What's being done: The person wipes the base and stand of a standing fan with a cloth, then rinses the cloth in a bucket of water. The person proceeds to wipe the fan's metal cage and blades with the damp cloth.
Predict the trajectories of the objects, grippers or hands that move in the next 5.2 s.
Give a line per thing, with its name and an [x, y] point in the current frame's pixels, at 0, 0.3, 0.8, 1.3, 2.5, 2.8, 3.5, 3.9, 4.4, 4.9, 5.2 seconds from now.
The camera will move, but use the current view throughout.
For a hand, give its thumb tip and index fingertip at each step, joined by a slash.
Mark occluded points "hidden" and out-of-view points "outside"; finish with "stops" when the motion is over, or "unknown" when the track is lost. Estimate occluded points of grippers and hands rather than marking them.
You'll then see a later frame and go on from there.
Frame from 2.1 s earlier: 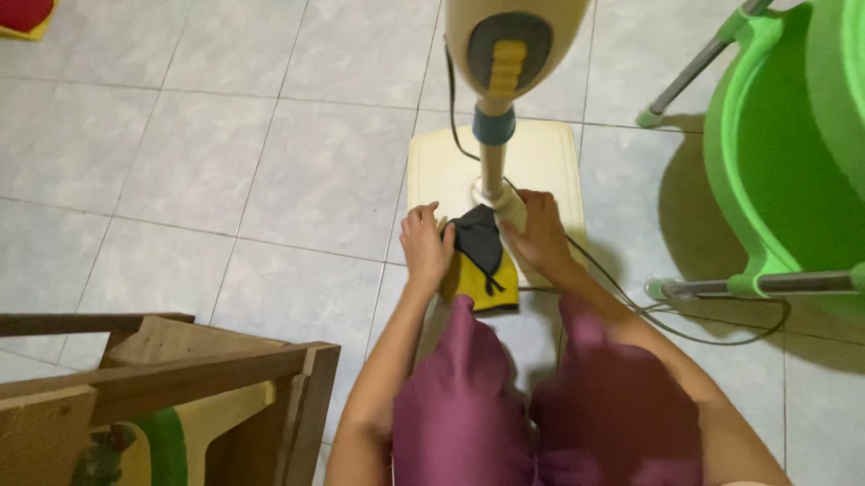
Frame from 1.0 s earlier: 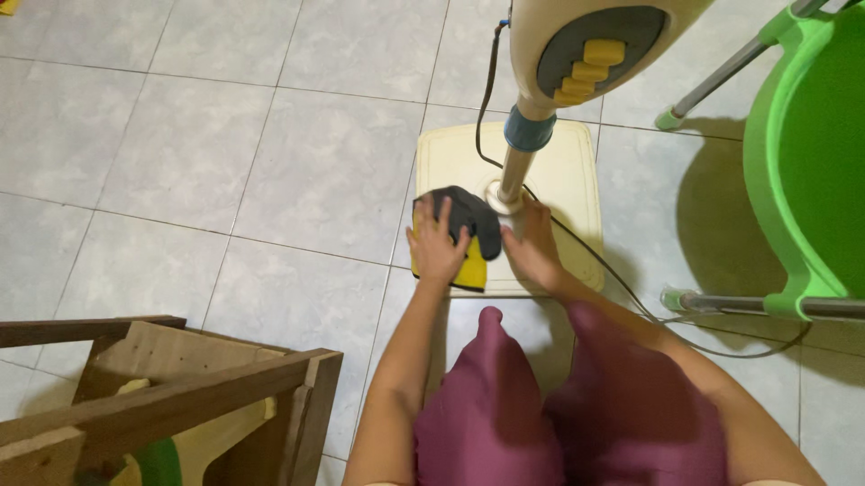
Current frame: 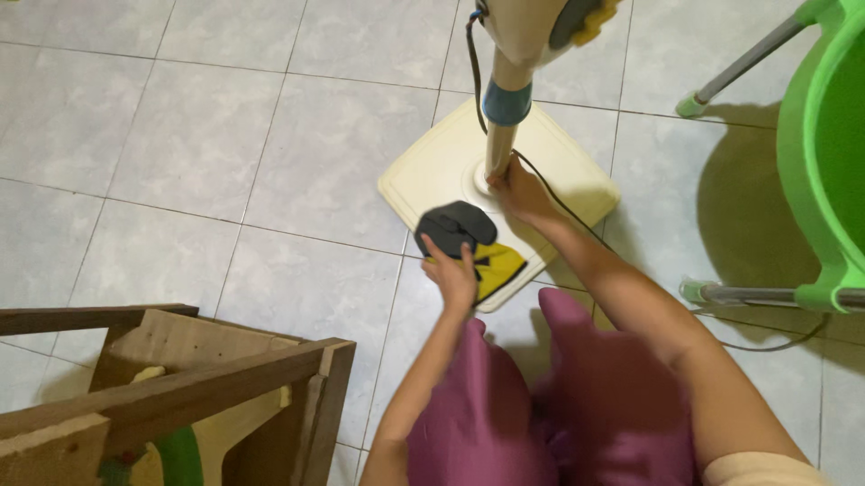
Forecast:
cream standing fan: [507, 104] [519, 85] [515, 103] [508, 96] [548, 120] stops
grey and yellow cloth: [470, 251] [497, 262] [469, 234] [430, 220] [493, 259] [495, 263] [511, 246] [520, 228] [515, 252] [515, 222] [517, 239]
left hand: [468, 246]/[421, 236] [500, 271]/[461, 248] [506, 230]/[478, 211] [460, 210]/[437, 182] [523, 272]/[519, 243] [508, 278]/[481, 258] [466, 209]/[473, 214] [438, 191]/[455, 198] [478, 219]/[460, 224] [451, 229]/[449, 210] [445, 225]/[437, 226]
right hand: [490, 176]/[503, 155] [493, 173]/[503, 153] [501, 180]/[501, 167] [492, 267]/[486, 237] [535, 250]/[533, 234] [521, 267]/[525, 244] [550, 228]/[544, 210] [590, 194]/[589, 175] [559, 225]/[564, 199] [581, 225]/[580, 203] [573, 195]/[582, 191]

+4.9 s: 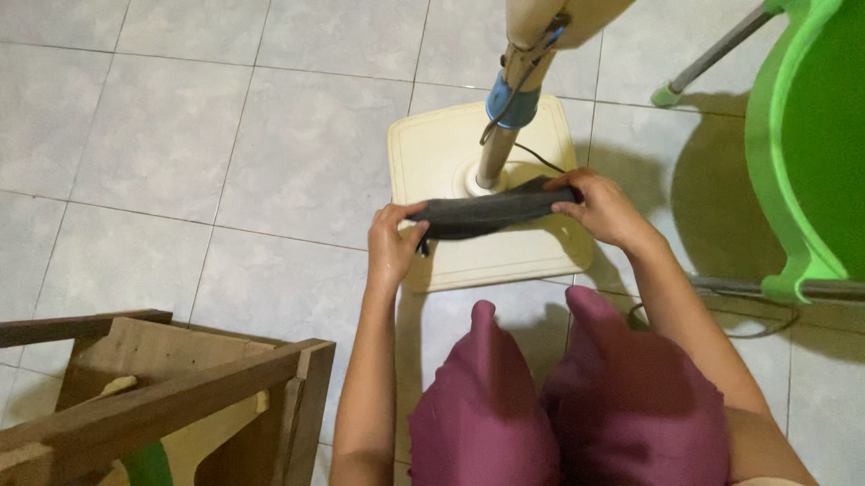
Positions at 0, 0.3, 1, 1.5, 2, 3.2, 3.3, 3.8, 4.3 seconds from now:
cream standing fan: [512, 103] [512, 103] [512, 103] [516, 106] [514, 101] [559, 118] [561, 119] [558, 119] [561, 109]
grey and yellow cloth: [489, 213] [492, 230] [453, 222] [439, 214] [419, 217] [486, 266] [492, 272] [435, 218] [470, 223]
left hand: [426, 224]/[423, 204] [420, 220]/[412, 221] [468, 272]/[463, 243] [465, 227]/[445, 196] [428, 214]/[402, 188] [513, 286]/[503, 245] [522, 284]/[519, 243] [462, 217]/[446, 183] [491, 236]/[473, 202]
right hand: [553, 213]/[552, 192] [544, 184]/[553, 180] [527, 183]/[526, 173] [485, 173]/[498, 155] [485, 198]/[506, 166] [503, 198]/[518, 195] [504, 196]/[522, 190] [498, 200]/[515, 199] [497, 217]/[517, 182]

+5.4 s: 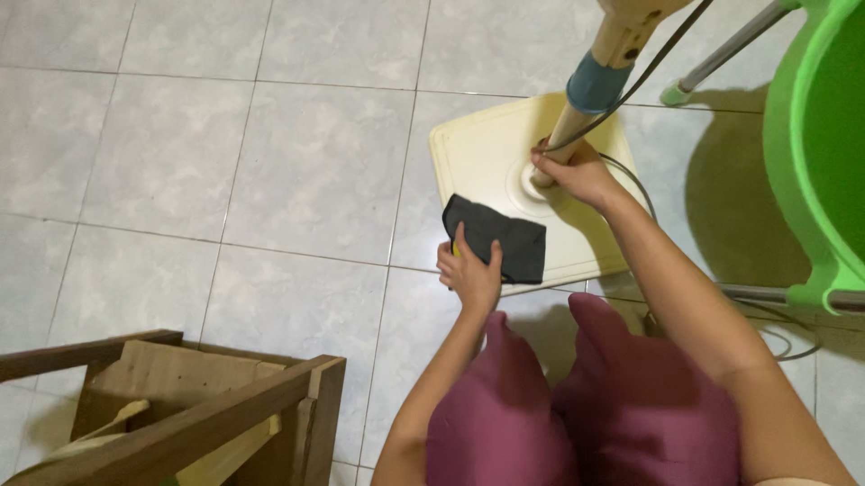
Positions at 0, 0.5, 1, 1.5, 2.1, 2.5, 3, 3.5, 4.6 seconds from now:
cream standing fan: [596, 84] [596, 113] [597, 103] [600, 127] [603, 122] [603, 122] [603, 122] [601, 116] [596, 124]
grey and yellow cloth: [497, 242] [491, 198] [504, 233] [495, 211] [462, 184] [489, 241] [508, 159] [498, 208] [530, 217]
left hand: [496, 245]/[457, 225] [514, 211]/[506, 173] [527, 256]/[519, 216] [515, 231]/[506, 192] [471, 178]/[456, 151] [513, 259]/[497, 232] [520, 178]/[522, 153] [520, 229]/[510, 190] [544, 237]/[520, 202]
right hand: [534, 160]/[538, 152] [539, 182]/[541, 165] [531, 191]/[548, 167] [544, 230]/[557, 212] [495, 242]/[484, 212] [501, 239]/[489, 214] [516, 249]/[509, 236] [549, 224]/[563, 188] [568, 233]/[564, 197]

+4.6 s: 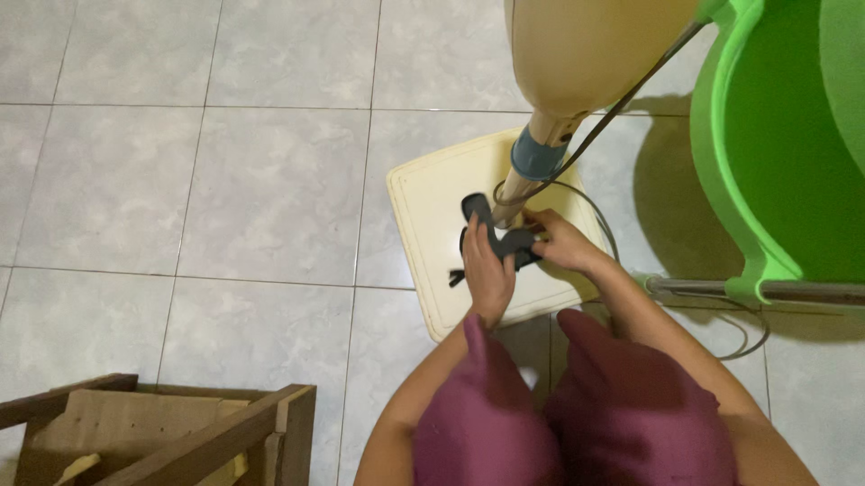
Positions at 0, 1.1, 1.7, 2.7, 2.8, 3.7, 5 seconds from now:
grey and yellow cloth: [496, 236] [528, 233] [519, 223] [535, 256] [510, 263] [460, 267] [498, 278]
left hand: [510, 256]/[485, 223] [481, 248]/[470, 226] [507, 260]/[482, 217] [469, 267]/[452, 235] [464, 266]/[449, 237] [483, 272]/[430, 260] [459, 293]/[453, 271]
right hand: [534, 249]/[527, 214] [520, 245]/[533, 221] [512, 237]/[513, 205] [510, 286]/[504, 259] [494, 291]/[480, 263] [497, 223]/[517, 209] [487, 308]/[487, 278]

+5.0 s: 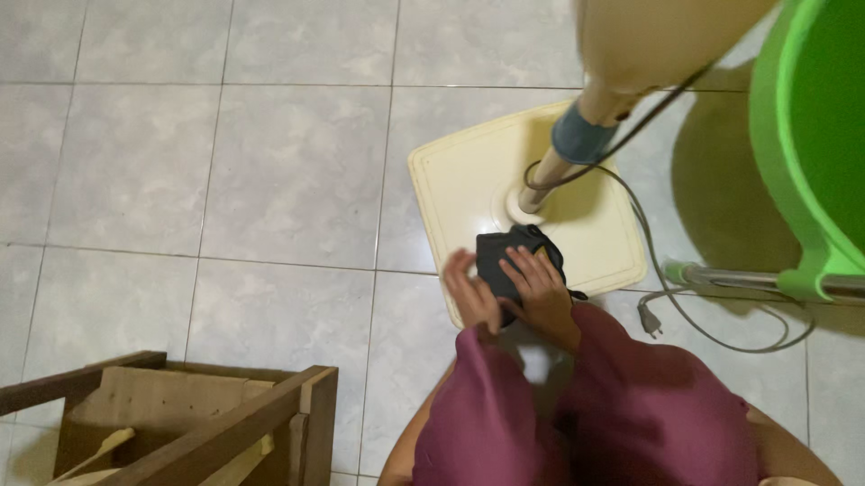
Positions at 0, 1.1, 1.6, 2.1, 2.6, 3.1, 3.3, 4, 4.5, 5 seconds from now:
cream standing fan: [582, 134] [584, 196] [567, 210] [567, 210] [567, 210] [567, 210] [567, 210] [567, 210] [527, 225] [532, 209]
grey and yellow cloth: [519, 266] [525, 231] [506, 212] [509, 215] [530, 196] [606, 156] [570, 167] [736, 154] outside outside
left hand: [479, 280]/[473, 258] [541, 239]/[548, 222] [463, 199]/[482, 171] [466, 207]/[484, 173] [482, 200]/[493, 174] [536, 227]/[521, 227] [552, 272]/[552, 264] [482, 192]/[472, 131] [421, 167]/[484, 59] [418, 168]/[495, 64]
right hand: [507, 297]/[508, 266] [551, 206]/[581, 175] [513, 213]/[539, 178] [506, 207]/[536, 181] [539, 198]/[561, 169] [668, 177]/[617, 142] [549, 192]/[539, 146] [681, 225]/[746, 127] [455, 63]/outside outside

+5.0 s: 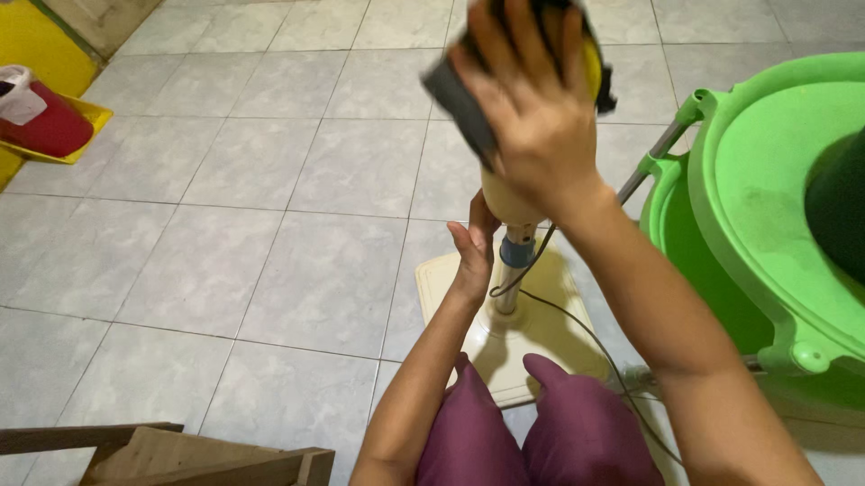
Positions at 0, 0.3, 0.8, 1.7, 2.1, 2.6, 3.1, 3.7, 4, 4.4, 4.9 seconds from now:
cream standing fan: [518, 250] [516, 248] [515, 249] [519, 241] [517, 249] [527, 248] [515, 249] [515, 249] [515, 249] [507, 255] [469, 239]
grey and yellow cloth: [514, 74] [514, 179] [519, 171] [546, 239] [537, 250] [529, 278] [528, 304] [539, 390] [558, 320] [565, 322] [539, 351]
left hand: [449, 228]/[494, 183] [437, 223]/[482, 178] [426, 218]/[492, 182] [509, 238]/[503, 221] [503, 245]/[501, 231] [503, 243]/[510, 231] [499, 315]/[495, 290] [452, 285]/[429, 264] [482, 350]/[461, 323] [492, 407]/[484, 354] [422, 358]/[428, 322]
right hand: [477, 112]/[467, 57] [464, 193]/[451, 155] [449, 200]/[446, 159] [544, 241]/[540, 215] [558, 227]/[518, 220] [507, 281]/[519, 258] [523, 319]/[526, 303] [527, 375]/[529, 348] [553, 332]/[568, 307] [550, 316]/[559, 317] [531, 351]/[541, 342]

